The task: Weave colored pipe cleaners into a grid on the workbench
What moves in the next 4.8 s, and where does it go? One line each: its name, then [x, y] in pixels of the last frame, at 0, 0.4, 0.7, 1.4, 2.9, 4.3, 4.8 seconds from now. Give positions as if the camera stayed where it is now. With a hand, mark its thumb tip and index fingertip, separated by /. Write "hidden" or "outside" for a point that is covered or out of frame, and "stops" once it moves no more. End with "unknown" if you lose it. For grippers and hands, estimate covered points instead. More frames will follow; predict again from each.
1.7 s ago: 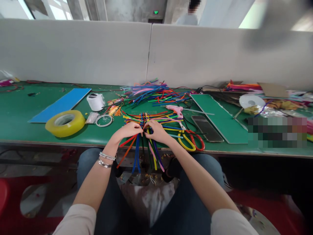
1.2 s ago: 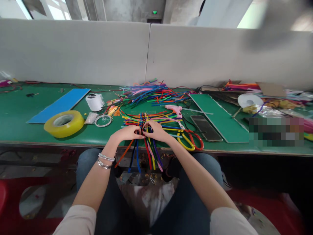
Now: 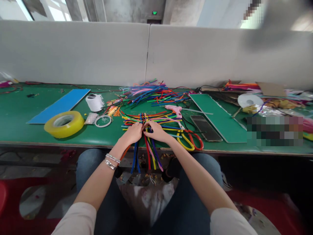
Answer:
left hand: [142, 128]/[142, 129] [138, 126]/[138, 127] [139, 125]/[137, 127] [140, 137]/[137, 137] [135, 126]/[133, 133] [143, 139]/[138, 135] [139, 134]/[136, 130]

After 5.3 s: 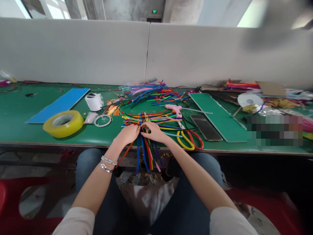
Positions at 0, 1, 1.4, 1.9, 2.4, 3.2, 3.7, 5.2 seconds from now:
left hand: [139, 128]/[138, 132] [136, 128]/[135, 128] [134, 126]/[133, 127] [137, 132]/[132, 134] [136, 135]/[132, 133] [136, 135]/[135, 136] [133, 130]/[130, 134] [133, 132]/[131, 134]

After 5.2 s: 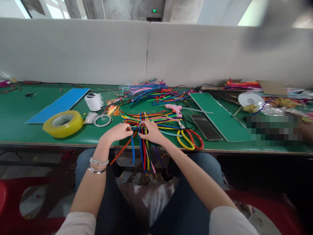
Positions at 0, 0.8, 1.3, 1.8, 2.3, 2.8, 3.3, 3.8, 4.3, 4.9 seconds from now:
left hand: [132, 131]/[130, 134] [139, 136]/[135, 138] [134, 138]/[133, 135] [136, 138]/[133, 135] [131, 129]/[127, 134] [139, 135]/[134, 140] [136, 137]/[132, 138] [134, 133]/[132, 132] [136, 131]/[133, 135] [135, 128]/[134, 133]

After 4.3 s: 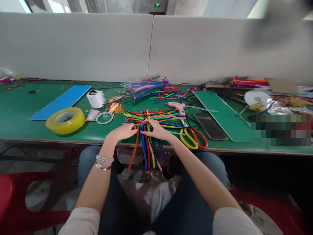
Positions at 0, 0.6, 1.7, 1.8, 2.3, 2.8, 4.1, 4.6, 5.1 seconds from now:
left hand: [139, 129]/[135, 133] [137, 126]/[136, 131] [135, 125]/[133, 131] [135, 125]/[132, 131] [134, 125]/[133, 129] [133, 124]/[131, 128] [123, 124]/[122, 126] [127, 115]/[127, 113] [139, 125]/[133, 127]
right hand: [142, 132]/[142, 124] [140, 132]/[141, 126] [140, 133]/[137, 131] [140, 133]/[137, 131] [140, 130]/[137, 126] [141, 128]/[138, 126] [139, 131]/[138, 120] [153, 118]/[151, 113] [155, 124]/[161, 121]

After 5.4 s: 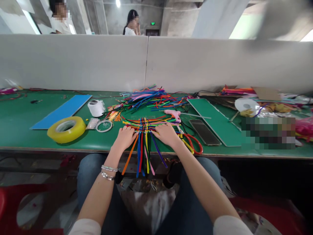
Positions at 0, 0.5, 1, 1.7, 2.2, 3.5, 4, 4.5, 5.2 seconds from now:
right hand: [152, 131]/[156, 130] [139, 146]/[135, 141] [140, 150]/[133, 144] [154, 132]/[143, 135] [152, 131]/[158, 133] [150, 131]/[152, 134] [150, 130]/[152, 132] [150, 130]/[152, 131] [157, 126]/[158, 126]

